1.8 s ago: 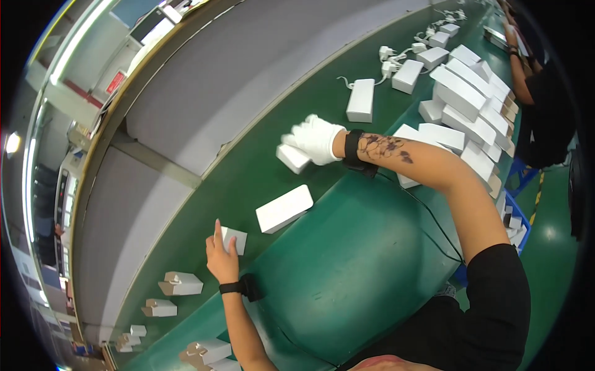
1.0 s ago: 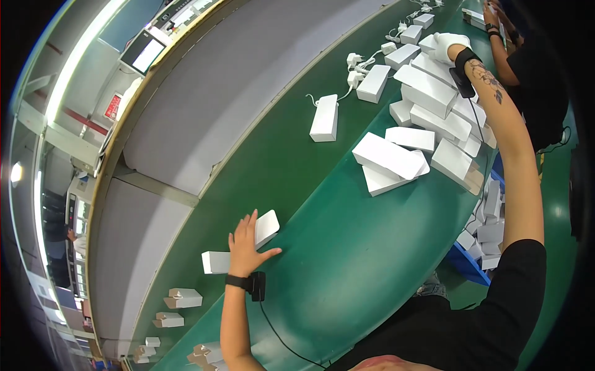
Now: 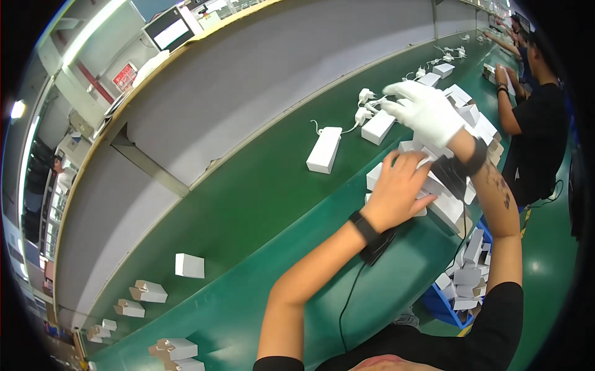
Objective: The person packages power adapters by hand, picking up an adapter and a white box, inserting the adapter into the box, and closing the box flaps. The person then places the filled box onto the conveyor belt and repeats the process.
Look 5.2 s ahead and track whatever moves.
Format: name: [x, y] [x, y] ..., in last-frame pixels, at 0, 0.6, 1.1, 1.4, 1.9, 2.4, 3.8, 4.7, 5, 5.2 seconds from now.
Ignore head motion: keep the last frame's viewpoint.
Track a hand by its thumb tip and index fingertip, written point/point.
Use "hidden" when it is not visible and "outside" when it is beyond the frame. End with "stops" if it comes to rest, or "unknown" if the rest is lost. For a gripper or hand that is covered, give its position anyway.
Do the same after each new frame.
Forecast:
white cardboard box: [324, 150] [324, 150] [324, 150] [324, 150] [324, 150] [324, 150] [332, 248] [228, 218] stops
white power adapter with cable: [362, 115] [348, 110] [346, 93] [328, 54] [347, 240] [352, 225] hidden [227, 211] stops
white power adapter with cable: [365, 96] [365, 96] [365, 96] [365, 96] [365, 96] [365, 96] [365, 96] [334, 110] [314, 71] [297, 114]
left hand: [431, 194]/[433, 166] [360, 237]/[347, 250] [368, 236]/[358, 249] [352, 223]/[357, 240] [296, 196]/[335, 197] [329, 196]/[353, 197] [339, 269]/[338, 228] [230, 213]/[193, 201] [290, 222]/[290, 205] [285, 182]/[307, 171]
right hand: [387, 106]/[391, 96] [346, 110]/[351, 105] [348, 96]/[349, 93] [322, 56]/[321, 63] [334, 262]/[333, 234] [343, 242]/[348, 211] [345, 257]/[337, 247] [336, 114]/[343, 109] [302, 78]/[302, 78] [313, 113]/[299, 115]

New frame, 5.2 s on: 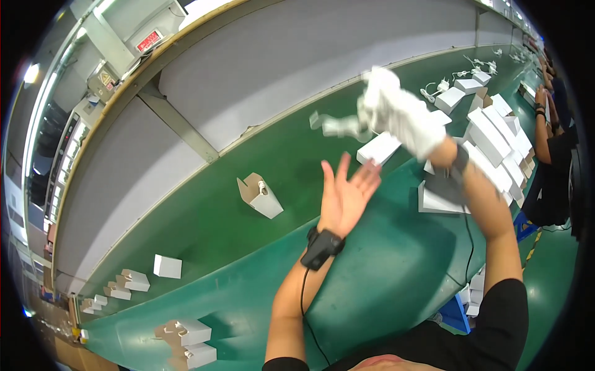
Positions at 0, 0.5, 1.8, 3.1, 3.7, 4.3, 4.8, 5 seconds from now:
white cardboard box: [378, 149] [378, 149] [382, 221] [281, 197] stops
white cardboard box: [439, 119] [439, 119] [439, 119] [439, 119] [439, 119] [439, 119] [407, 147] [385, 156]
white power adapter with cable: [377, 82] [397, 185] hidden [277, 193] stops
white power adapter with cable: [433, 101] [433, 101] [433, 101] [379, 115] [412, 156] [414, 226] [440, 210] [460, 225]
left hand: [337, 160]/[359, 151] [383, 161]/[382, 145] [393, 247]/[385, 202] [288, 192]/[239, 163] [362, 169]/[374, 165] [376, 166]/[380, 159] [382, 171]/[377, 142] [375, 184]/[368, 153]
right hand: [383, 88]/[366, 88] [384, 204]/[384, 181] [397, 235]/[393, 221] [381, 115]/[383, 111] [426, 159]/[402, 154] [406, 247]/[402, 219] [452, 209]/[417, 195] [478, 209]/[428, 220]

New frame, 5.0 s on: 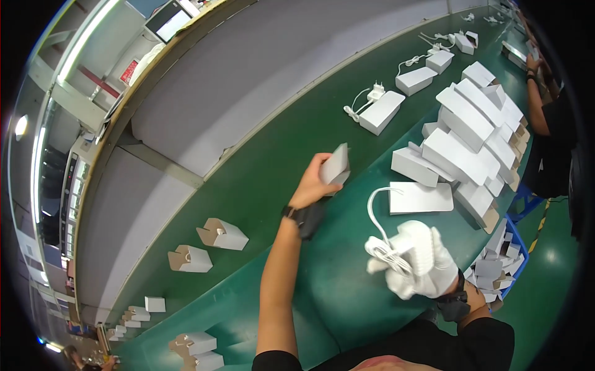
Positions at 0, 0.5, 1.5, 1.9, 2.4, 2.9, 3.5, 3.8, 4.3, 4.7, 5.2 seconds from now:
white cardboard box: [336, 167] [331, 252] [324, 229] [320, 223] [330, 222] [336, 226] [335, 232] [326, 225] [267, 194] [238, 222] [238, 222]
white power adapter with cable: [409, 245] [369, 259] [321, 220] [316, 221] hidden hidden hidden hidden hidden hidden hidden
white power adapter with cable: [376, 94] [376, 94] [376, 94] [376, 94] [376, 94] [376, 94] [376, 94] [376, 94] [350, 103] [326, 78] [352, 203]
left hand: [344, 189]/[334, 157] [336, 273]/[347, 231] [319, 221]/[325, 201] [320, 225]/[307, 207] [336, 219]/[334, 203] [349, 223]/[337, 200] [350, 226]/[338, 201] [333, 213]/[313, 190] [269, 201]/[250, 188] [267, 201]/[249, 184] [321, 163]/[338, 154]
right hand: [437, 224]/[374, 239] [391, 235]/[355, 250] [333, 242]/[334, 201] [335, 230]/[334, 195] [336, 220]/[330, 183] [342, 217]/[326, 200] [341, 224]/[327, 201] [327, 211]/[312, 193] [339, 112]/[350, 109] [326, 89]/[328, 89] [359, 211]/[346, 191]

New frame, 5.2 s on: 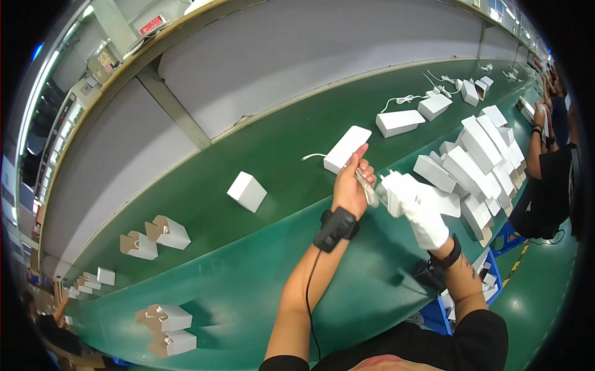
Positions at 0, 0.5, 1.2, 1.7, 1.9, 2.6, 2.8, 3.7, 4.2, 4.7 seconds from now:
white cardboard box: [346, 149] [360, 141] [371, 205] [367, 207] [361, 204] [370, 189] [373, 189] [377, 190] stops
white power adapter with cable: [391, 188] [411, 177] [378, 200] [370, 197] [368, 197] [359, 194] [362, 196] hidden hidden hidden
left hand: [350, 153]/[363, 150] [366, 164]/[349, 142] [369, 235]/[365, 193] [375, 237]/[372, 196] [370, 222]/[365, 191] [358, 195]/[346, 177] [364, 200]/[347, 179] [372, 211]/[366, 190] [373, 209]/[371, 193] [374, 204]/[358, 183]
right hand: [400, 195]/[385, 177] [414, 182]/[405, 165] [384, 213]/[379, 201] [376, 224]/[369, 217] [375, 218]/[359, 203] [367, 211]/[374, 176] [368, 212]/[374, 178] [371, 213]/[371, 187] [374, 202]/[376, 172] [381, 204]/[377, 188]

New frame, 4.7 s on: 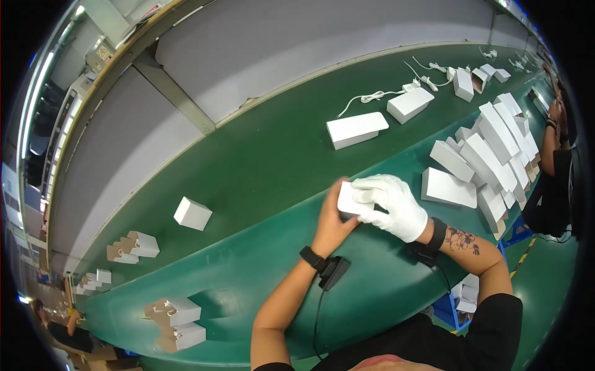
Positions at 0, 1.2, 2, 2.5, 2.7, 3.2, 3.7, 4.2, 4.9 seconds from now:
white cardboard box: [354, 200] [280, 168] stops
white cardboard box: [356, 130] [356, 130] [356, 130] [356, 130] [356, 130] [329, 146] [371, 189] [390, 196] [389, 173]
white power adapter with cable: [410, 87] [397, 83] [418, 51] [432, 140] [418, 158] [456, 170] [434, 191] [411, 178] [402, 166]
left hand: [359, 207]/[340, 180] [288, 173]/[265, 162] [300, 169]/[280, 154] [365, 123]/[375, 118] [378, 133]/[380, 122] [343, 161]/[328, 132] [375, 216]/[367, 173] [395, 224]/[386, 181] [383, 186]/[358, 163]
right hand: [363, 212]/[358, 193] [386, 83]/[397, 84] [412, 53]/[412, 51] [422, 154]/[409, 140] [396, 174]/[391, 155] [456, 173]/[422, 169] [435, 199]/[408, 206] [409, 201]/[400, 192] [390, 189]/[392, 156]

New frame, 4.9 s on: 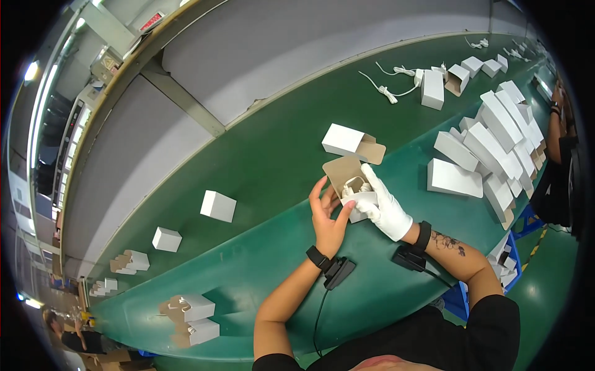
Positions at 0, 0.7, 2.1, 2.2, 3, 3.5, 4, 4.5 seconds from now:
white cardboard box: [351, 190] [363, 192] [298, 171] [284, 169] [265, 176] stops
white cardboard box: [349, 142] [349, 142] [349, 142] [349, 142] [349, 142] [349, 142] [313, 156] [328, 149]
white power adapter with cable: [419, 76] [419, 76] [419, 76] [419, 76] [394, 48] [381, 171] [419, 196] [428, 197]
left hand: [352, 202]/[324, 177] [361, 206]/[361, 189] [308, 173]/[283, 156] [296, 173]/[272, 159] [347, 152]/[367, 149] [368, 151]/[366, 134] [307, 185]/[324, 142] [314, 167]/[310, 144]
right hand: [360, 205]/[363, 166] [366, 202]/[364, 170] [347, 120]/[357, 105] [356, 103]/[369, 94] [393, 54]/[381, 52] [378, 177]/[378, 159] [435, 179]/[408, 189] [437, 175]/[413, 197]

